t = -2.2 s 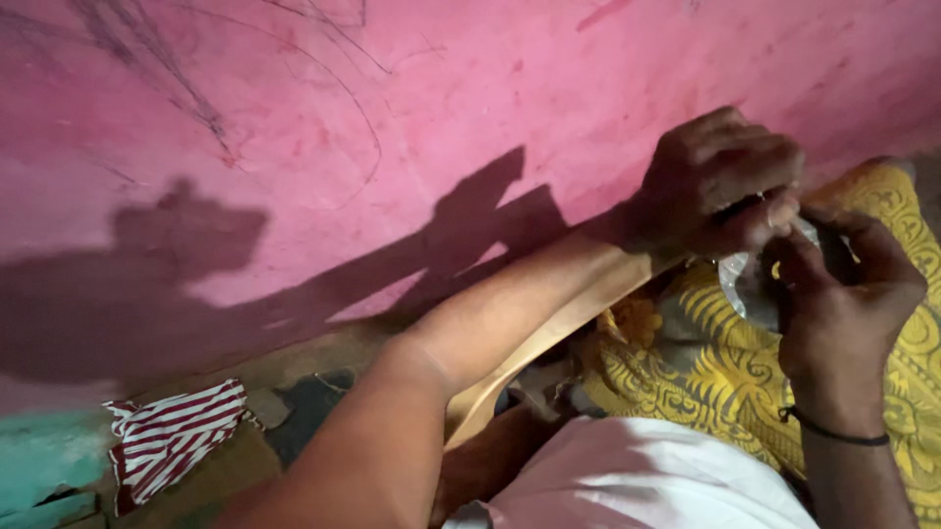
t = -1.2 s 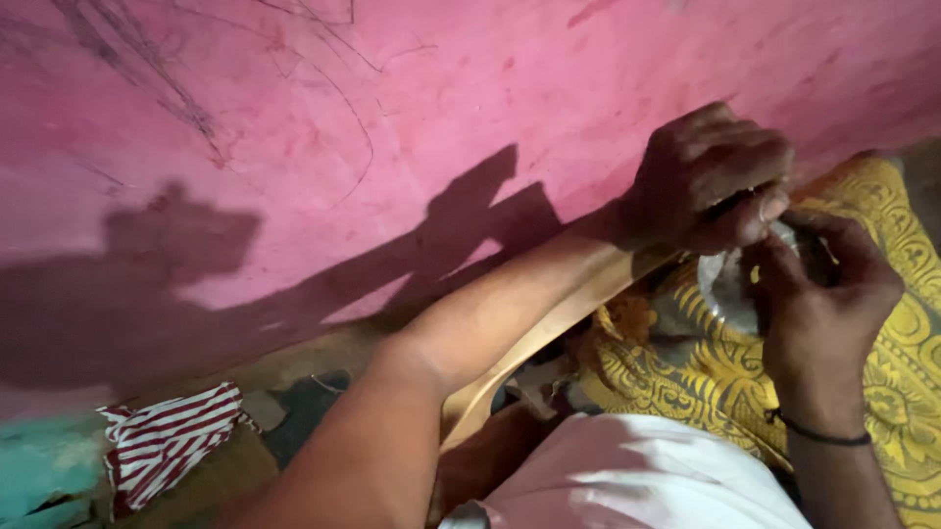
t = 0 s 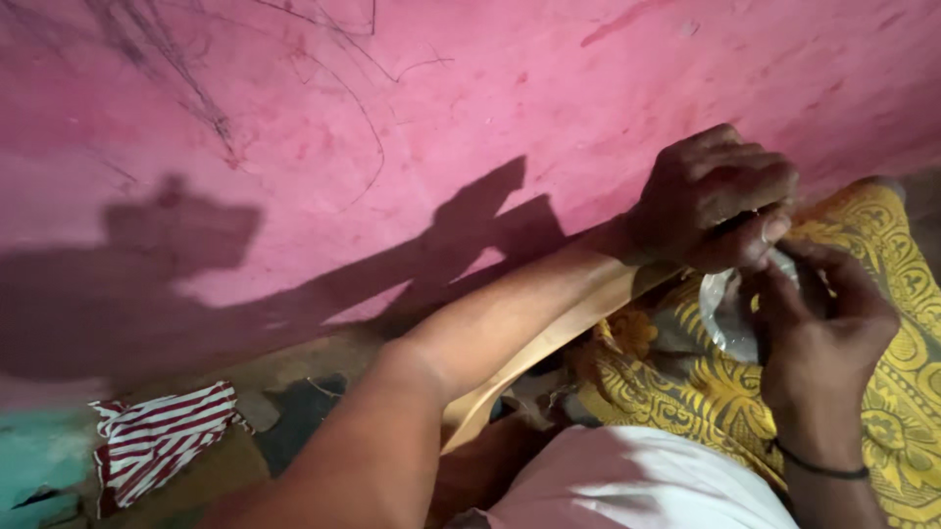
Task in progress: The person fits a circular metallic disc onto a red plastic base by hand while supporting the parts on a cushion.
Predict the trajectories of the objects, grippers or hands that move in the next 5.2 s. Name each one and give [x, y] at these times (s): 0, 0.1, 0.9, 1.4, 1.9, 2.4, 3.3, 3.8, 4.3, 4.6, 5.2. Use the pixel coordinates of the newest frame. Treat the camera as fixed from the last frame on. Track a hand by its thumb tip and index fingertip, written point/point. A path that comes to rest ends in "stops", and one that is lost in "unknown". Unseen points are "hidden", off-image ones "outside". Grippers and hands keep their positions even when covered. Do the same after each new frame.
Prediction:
circular metallic disc: [745, 304] [738, 305] [739, 283] [729, 304] [735, 292] [746, 295] [743, 285] [737, 294] [736, 295] [736, 301] [743, 305]
left hand: [771, 217]/[766, 205] [769, 212]/[765, 189] [760, 201]/[748, 191] [761, 209]/[750, 199] [755, 209]/[749, 197] [765, 213]/[756, 205] [755, 213]/[743, 200] [751, 215]/[764, 188] [743, 209]/[737, 197] [754, 204]/[750, 191] [754, 217]/[747, 201]
right hand: [765, 261]/[778, 248] [758, 263]/[771, 250] [762, 238]/[767, 230] [749, 265]/[761, 247] [755, 251]/[766, 239] [764, 252]/[781, 240] [758, 244]/[771, 232] [757, 252]/[769, 243] [754, 260]/[768, 245] [755, 268]/[767, 256] [759, 256]/[771, 249]

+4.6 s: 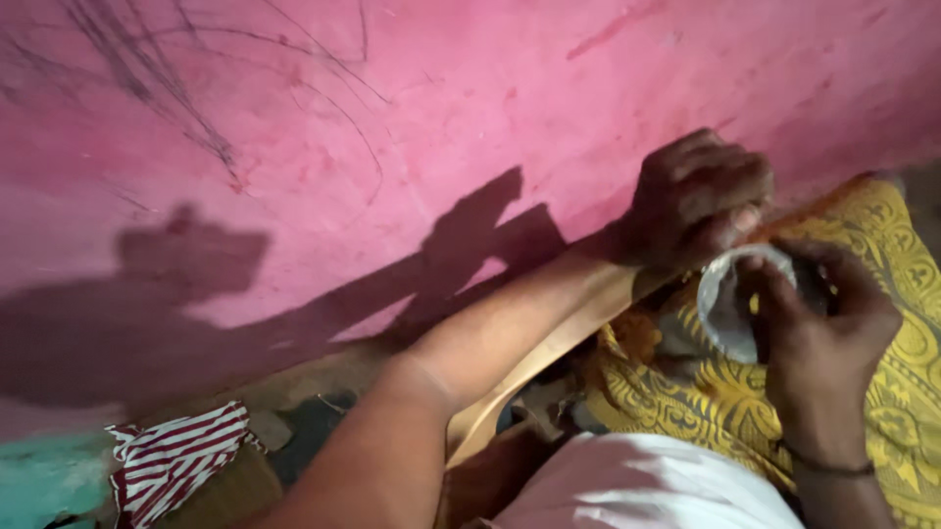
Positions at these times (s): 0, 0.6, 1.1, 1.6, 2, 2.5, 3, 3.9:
circular metallic disc: [744, 303] [751, 307] [752, 285] [793, 292] [733, 332] [732, 320] [743, 306] [736, 297]
left hand: [756, 206]/[752, 192] [757, 218]/[750, 203] [745, 204]/[737, 197] [748, 206]/[733, 203] [753, 202]/[742, 198] [753, 202]/[753, 196] [760, 201]/[757, 195] [744, 194]/[742, 188]
right hand: [762, 269]/[775, 256] [765, 256]/[777, 250] [766, 241]/[782, 238] [813, 246]/[833, 234] [745, 288]/[754, 274] [752, 269]/[756, 263] [760, 260]/[770, 257] [754, 251]/[764, 248]

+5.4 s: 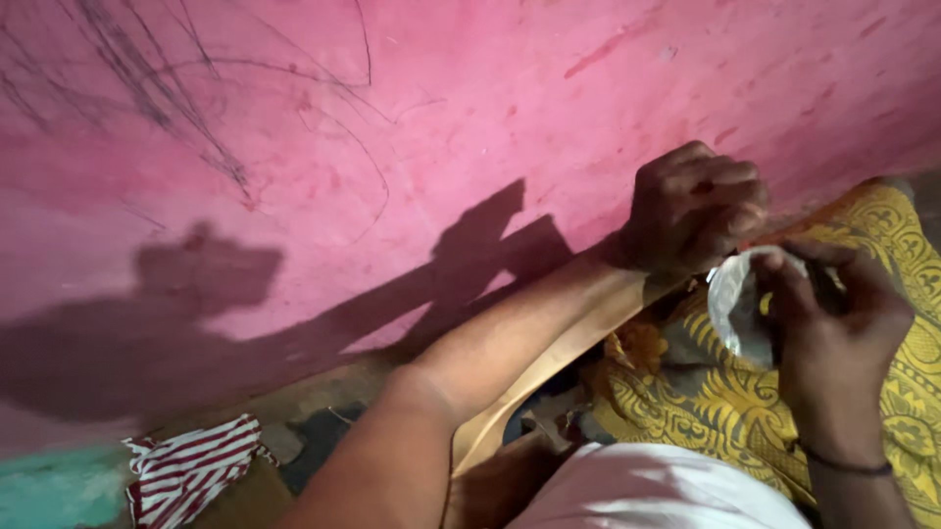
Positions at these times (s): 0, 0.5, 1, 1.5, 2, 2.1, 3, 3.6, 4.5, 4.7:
circular metallic disc: [756, 306] [749, 303] [753, 289] [743, 305] [752, 285] [752, 305] [753, 282] [748, 302] [755, 295] [747, 289]
right hand: [773, 252]/[779, 251] [768, 259]/[780, 255] [773, 243]/[784, 240] [762, 257]/[776, 252] [771, 237]/[784, 235] [768, 252]/[778, 255] [773, 231]/[788, 228] [769, 256]/[783, 248] [775, 245]/[787, 241] [769, 243]/[778, 243]

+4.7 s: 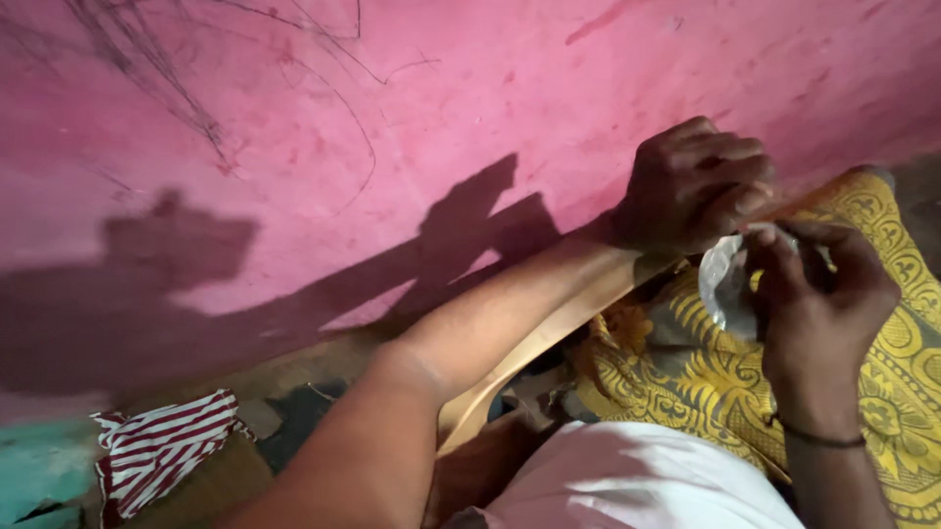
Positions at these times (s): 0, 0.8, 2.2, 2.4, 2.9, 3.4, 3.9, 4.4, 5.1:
circular metallic disc: [745, 281] [759, 278] [754, 269] [752, 294] [757, 273] [758, 282] [752, 284] [761, 277] [764, 272]
left hand: [767, 189]/[753, 189] [784, 195]/[771, 185] [765, 187]/[748, 185] [772, 190]/[769, 179] [767, 180]/[750, 184] [783, 189]/[756, 191] [777, 181]/[765, 176] [779, 192]/[771, 185] [782, 183]/[760, 186]
right hand: [771, 235]/[780, 236] [783, 228]/[792, 226] [778, 218]/[790, 217] [772, 237]/[787, 238] [780, 221]/[787, 223] [782, 233]/[791, 228] [775, 236]/[786, 236] [782, 226]/[793, 223] [792, 228]/[799, 225]

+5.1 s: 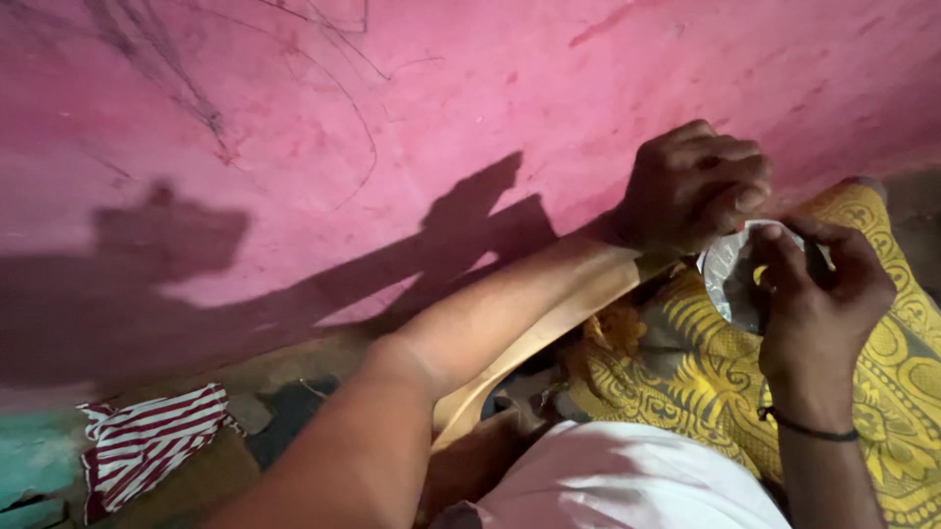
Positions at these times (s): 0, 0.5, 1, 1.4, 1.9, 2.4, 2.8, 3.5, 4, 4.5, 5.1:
circular metallic disc: [750, 276] [740, 294] [742, 275] [746, 273] [744, 297] [747, 279] [747, 274] [743, 273] [738, 296] [747, 276] [740, 292]
left hand: [768, 191]/[747, 194] [757, 196]/[744, 196] [752, 185]/[739, 190] [758, 191]/[749, 188] [760, 196]/[750, 195] [754, 189]/[745, 185] [761, 199]/[756, 190] [769, 198]/[754, 194] [774, 203]/[763, 197] [767, 202]/[753, 197] [775, 194]/[769, 182]
right hand: [776, 234]/[782, 231] [759, 242]/[771, 239] [764, 226]/[769, 227] [771, 224]/[776, 222] [763, 248]/[775, 247] [772, 234]/[779, 230] [771, 222]/[780, 221] [765, 216]/[772, 216] [758, 245]/[769, 243] [768, 224]/[772, 225] [759, 250]/[772, 247]

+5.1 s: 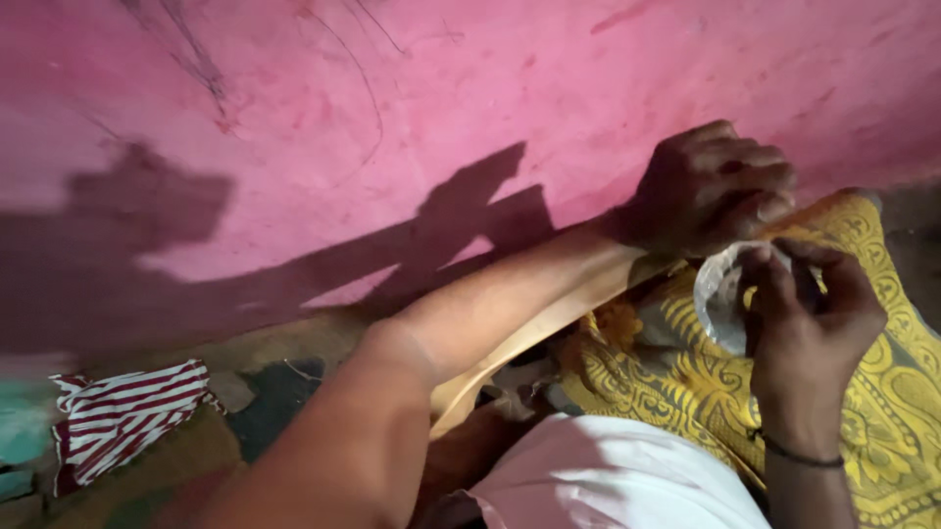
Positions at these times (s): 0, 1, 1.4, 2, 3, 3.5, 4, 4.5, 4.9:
circular metallic disc: [741, 297] [744, 298] [739, 296] [748, 292] [756, 284] [741, 304] [801, 317] [720, 333] [722, 327]
left hand: [787, 202]/[781, 189] [784, 209]/[779, 198] [778, 198]/[776, 181] [785, 212]/[789, 194] [788, 211]/[780, 204] [781, 206]/[778, 194] [768, 217]/[753, 201] [783, 225]/[771, 219] [782, 214]/[774, 202]
right hand: [765, 257]/[776, 254] [769, 248]/[777, 248] [762, 257]/[773, 254] [775, 240]/[781, 248] [785, 238]/[791, 243] [762, 258]/[775, 255] [835, 278]/[839, 273] [739, 290]/[745, 282] [742, 280]/[750, 277]

